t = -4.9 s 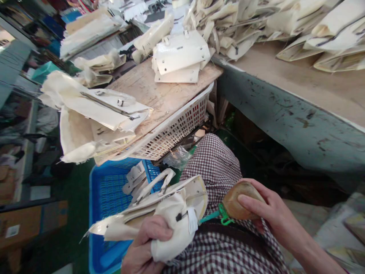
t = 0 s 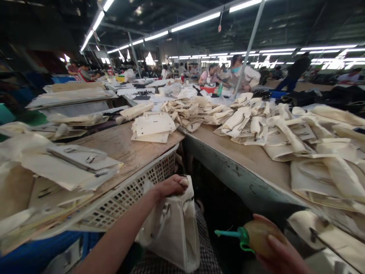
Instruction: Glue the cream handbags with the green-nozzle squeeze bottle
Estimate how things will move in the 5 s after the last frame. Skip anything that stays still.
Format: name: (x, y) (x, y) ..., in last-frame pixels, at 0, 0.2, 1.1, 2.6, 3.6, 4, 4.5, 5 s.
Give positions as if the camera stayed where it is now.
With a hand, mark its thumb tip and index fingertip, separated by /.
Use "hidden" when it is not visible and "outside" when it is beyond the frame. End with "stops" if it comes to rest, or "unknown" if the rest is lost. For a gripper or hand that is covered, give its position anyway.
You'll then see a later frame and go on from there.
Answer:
green-nozzle glue squeeze bottle: (261, 238) (260, 242) (228, 213) (232, 219) (232, 223) (234, 223) (239, 233) (239, 243)
right hand: (266, 228)/(258, 217) (262, 234)/(257, 219) (225, 214)/(231, 200) (230, 222)/(234, 206) (229, 230)/(234, 210) (232, 227)/(238, 211) (236, 232)/(238, 217) (236, 244)/(237, 226)

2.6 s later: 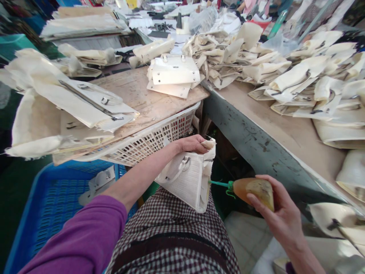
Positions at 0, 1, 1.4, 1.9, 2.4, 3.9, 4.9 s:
cream handbag: (188, 175) (188, 175) (187, 175) (187, 176) (186, 176) (169, 184) (159, 186)
green-nozzle glue squeeze bottle: (251, 192) (251, 195) (252, 195) (256, 205) (252, 212) (243, 217) (240, 222)
left hand: (207, 154)/(203, 152) (207, 154)/(203, 152) (206, 155)/(201, 152) (206, 155)/(202, 153) (207, 156)/(203, 155) (187, 176)/(195, 178) (183, 192)/(192, 196)
right hand: (249, 194)/(257, 180) (245, 199)/(257, 185) (248, 198)/(260, 186) (254, 205)/(258, 191) (250, 213)/(253, 198) (242, 218)/(249, 205) (238, 218)/(241, 209)

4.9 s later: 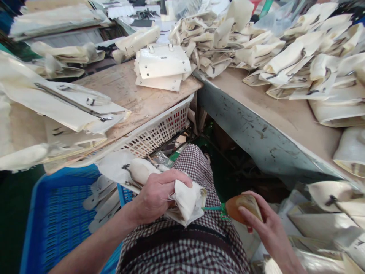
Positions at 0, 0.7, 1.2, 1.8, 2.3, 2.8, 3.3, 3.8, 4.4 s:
cream handbag: (157, 185) (154, 184) (153, 184) (152, 196) (152, 197) (153, 195) stops
green-nozzle glue squeeze bottle: (242, 209) (241, 208) (239, 206) (242, 210) (243, 214) (241, 229) (248, 228) (240, 225) (241, 219)
left hand: (182, 188)/(191, 191) (181, 190)/(190, 194) (180, 189)/(189, 192) (178, 207)/(185, 208) (179, 214)/(188, 212) (176, 205)/(184, 205) (175, 201)/(184, 202) stops
right hand: (240, 206)/(242, 197) (239, 207)/(243, 196) (238, 202)/(242, 192) (242, 204)/(245, 197) (241, 207)/(243, 200) (240, 221)/(239, 209) (250, 220)/(246, 209) (240, 216)/(240, 207) (239, 217)/(243, 206)

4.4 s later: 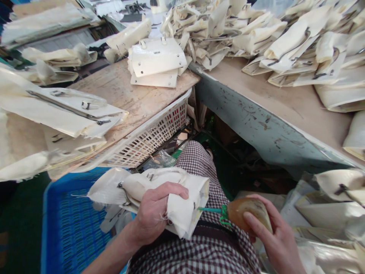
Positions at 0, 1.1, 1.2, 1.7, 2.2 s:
cream handbag: (154, 195) (156, 194) (156, 194) (155, 191) (155, 183)
green-nozzle glue squeeze bottle: (247, 215) (251, 206) (249, 205) (250, 209) (258, 192)
left hand: (180, 201)/(187, 202) (183, 201)/(191, 205) (183, 201)/(191, 205) (182, 193)/(190, 197) (179, 174)/(190, 174)
right hand: (245, 212)/(249, 201) (251, 201)/(253, 193) (248, 201)/(251, 193) (252, 203)/(247, 195) (261, 191)/(261, 183)

